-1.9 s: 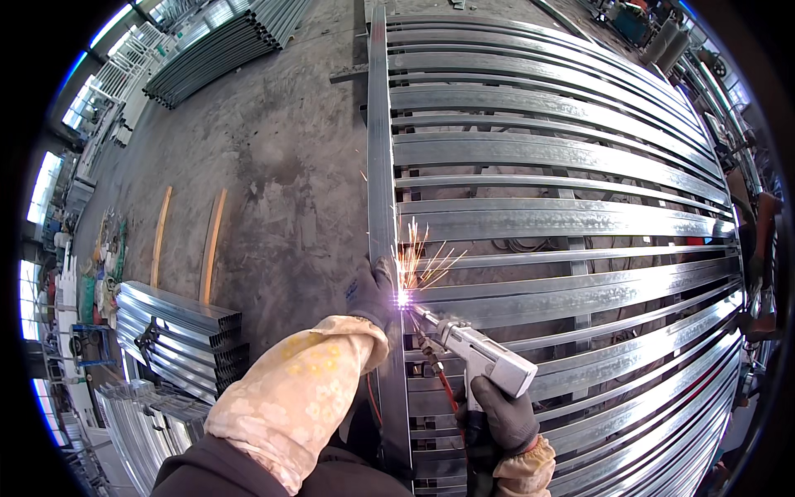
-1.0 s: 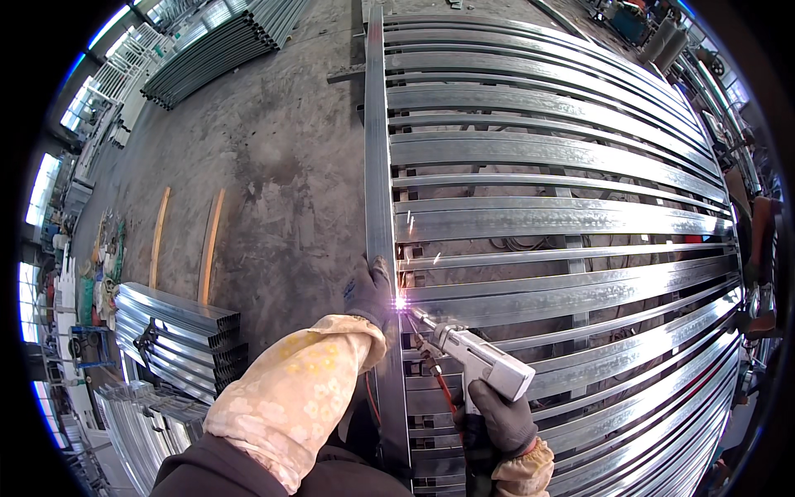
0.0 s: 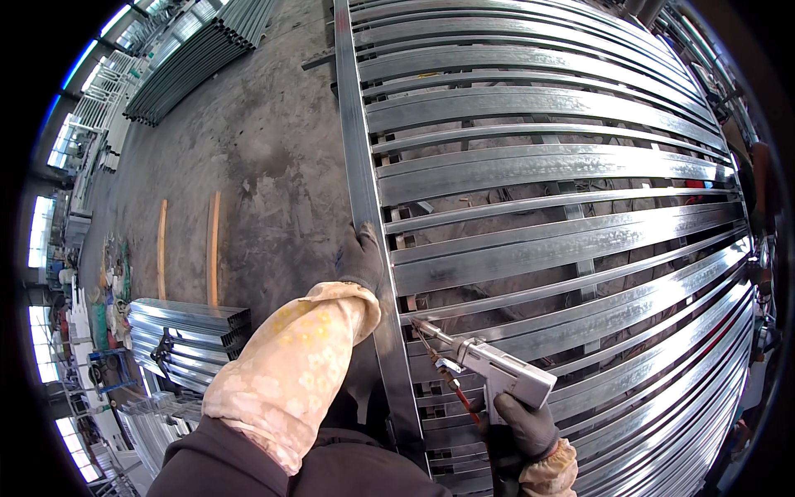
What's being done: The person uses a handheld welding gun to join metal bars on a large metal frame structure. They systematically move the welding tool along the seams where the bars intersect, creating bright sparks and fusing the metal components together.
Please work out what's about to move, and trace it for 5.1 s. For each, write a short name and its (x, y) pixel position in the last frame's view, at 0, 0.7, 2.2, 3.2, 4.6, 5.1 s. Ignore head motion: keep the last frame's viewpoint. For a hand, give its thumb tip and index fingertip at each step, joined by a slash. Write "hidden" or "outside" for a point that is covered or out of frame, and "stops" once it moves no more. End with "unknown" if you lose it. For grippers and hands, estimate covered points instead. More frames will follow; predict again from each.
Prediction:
silver handheld welding gun: (499, 368) (492, 362) (487, 366) (490, 373) (549, 387) hidden
right hand: (500, 399)/(492, 374) (494, 392)/(485, 370) (489, 396)/(479, 372) (490, 403)/(482, 375) (551, 421)/(541, 400) unknown

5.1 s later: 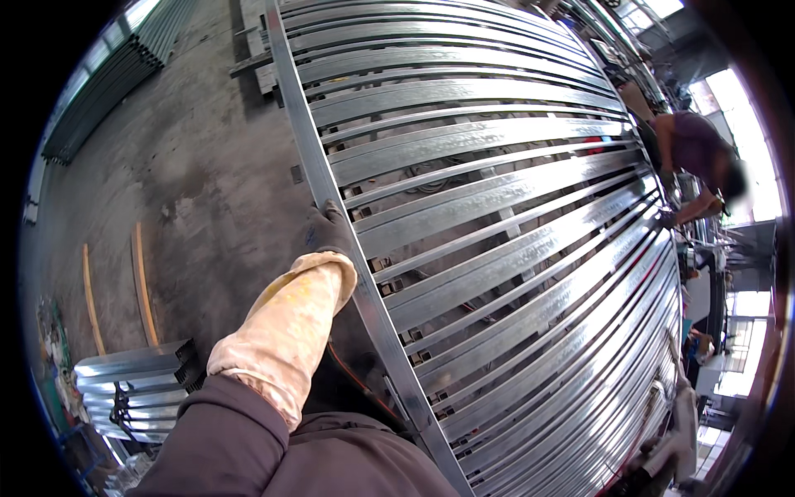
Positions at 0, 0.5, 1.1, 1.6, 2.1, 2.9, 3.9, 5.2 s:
silver handheld welding gun: (677, 435) (629, 391) (560, 336) (473, 320) (469, 317) (467, 317) (468, 321) (471, 328)
left hand: (329, 202)/(318, 210) (346, 243)/(340, 238) (348, 289)/(342, 289) stops
right hand: (672, 428)/(648, 426) (695, 482)/(684, 471) (570, 352)/(553, 355) (480, 334)/(468, 335) (475, 331)/(463, 335) (473, 334)/(462, 335) (475, 339)/(463, 338) (478, 347)/(464, 341)

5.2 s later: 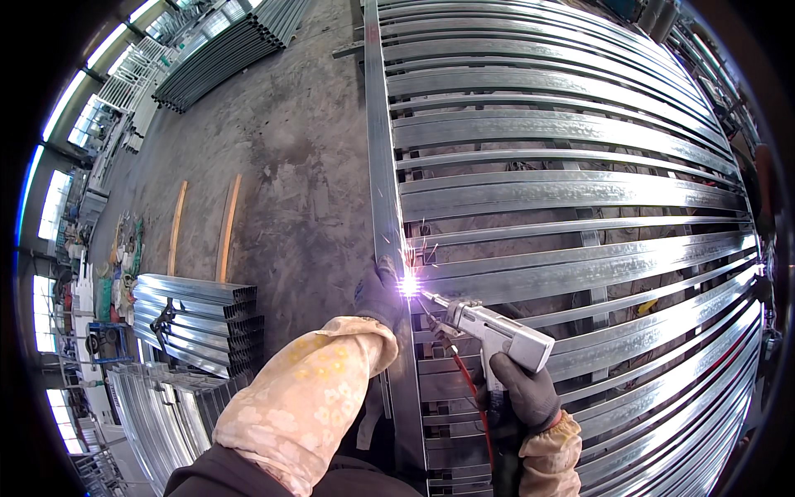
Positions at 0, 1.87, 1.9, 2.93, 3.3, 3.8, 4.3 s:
silver handheld welding gun: (497, 333) (493, 350) (492, 350) (496, 360) (496, 364) (512, 384) (503, 382)
right hand: (496, 359)/(484, 348) (492, 378)/(483, 365) (489, 378)/(480, 365) (495, 388)/(486, 378) (494, 391)/(487, 373) (511, 412)/(502, 392) (503, 409)/(493, 391)

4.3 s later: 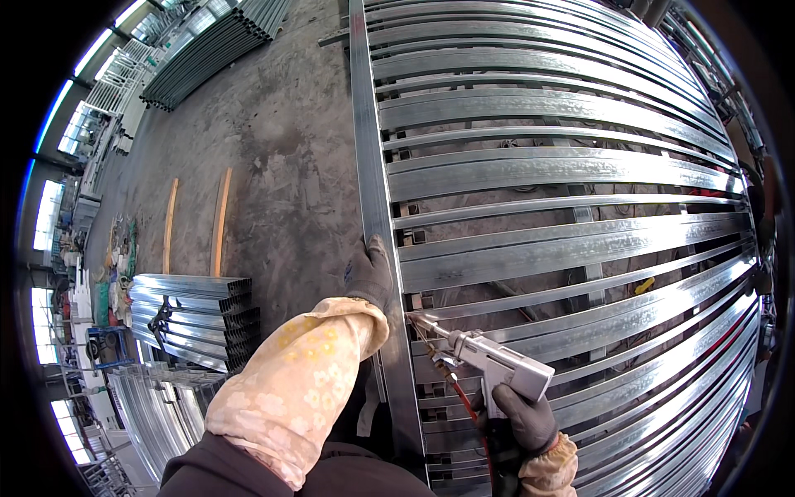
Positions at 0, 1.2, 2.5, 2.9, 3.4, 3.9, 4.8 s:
silver handheld welding gun: (497, 363) (497, 370) (508, 399) (497, 398) (495, 398) (493, 400) (492, 407)
right hand: (498, 391)/(488, 372) (498, 398)/(489, 376) (507, 427)/(501, 401) (496, 427)/(491, 399) (494, 426)/(489, 398) (490, 428)/(486, 399) (490, 437)/(483, 413)

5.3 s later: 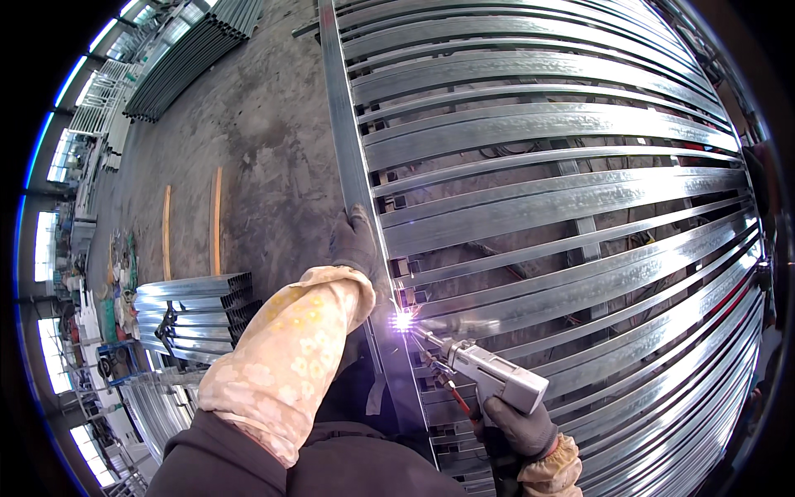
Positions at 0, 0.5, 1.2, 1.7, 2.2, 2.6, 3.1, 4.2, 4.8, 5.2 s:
silver handheld welding gun: (489, 374) (488, 378) (489, 384) (491, 389) (492, 395) (492, 399) (493, 403) (488, 365) stops
right hand: (489, 403)/(480, 385) (488, 407)/(479, 391) (488, 413)/(479, 396) (489, 419)/(480, 400) (489, 425)/(481, 402) (490, 428)/(480, 415) (490, 431)/(481, 414) (486, 396)/(480, 364) (481, 397)/(479, 366) (481, 396)/(477, 374)

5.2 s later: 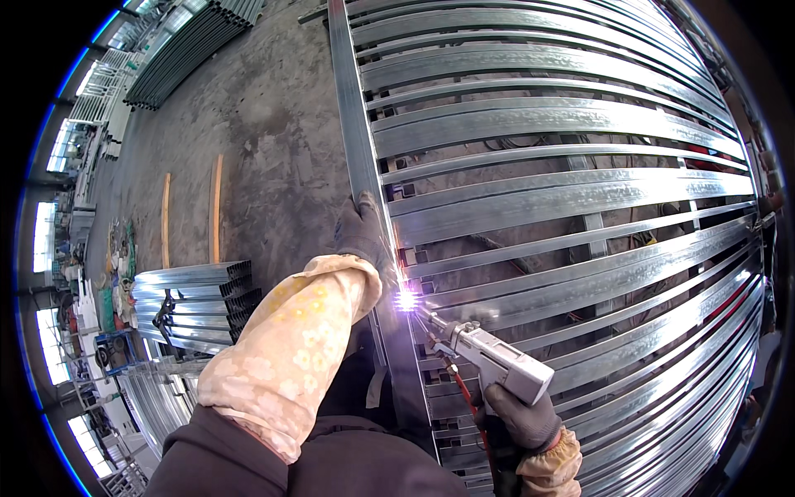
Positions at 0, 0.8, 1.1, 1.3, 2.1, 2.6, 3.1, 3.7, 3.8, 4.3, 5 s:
silver handheld welding gun: (496, 359) (497, 365) (497, 369) (497, 371) (498, 378) (499, 383) (497, 387) (502, 391) (505, 392) (537, 392) hidden
left hand: (364, 191)/(365, 205) (366, 193)/(366, 204) (363, 192)/(363, 204) (364, 189)/(365, 203) (364, 190)/(361, 202) (365, 190)/(366, 201) (363, 191)/(364, 204) (365, 190)/(363, 203) (364, 190)/(362, 199) (368, 191)/(364, 203) (381, 186)/(372, 186)
right hand: (489, 390)/(485, 368) (492, 396)/(484, 381) (491, 399)/(484, 382) (490, 401)/(484, 382) (491, 409)/(485, 382) (493, 413)/(487, 385) (491, 418)/(485, 396) (498, 421)/(492, 393) (501, 421)/(496, 392) (534, 424)/(530, 390) unknown

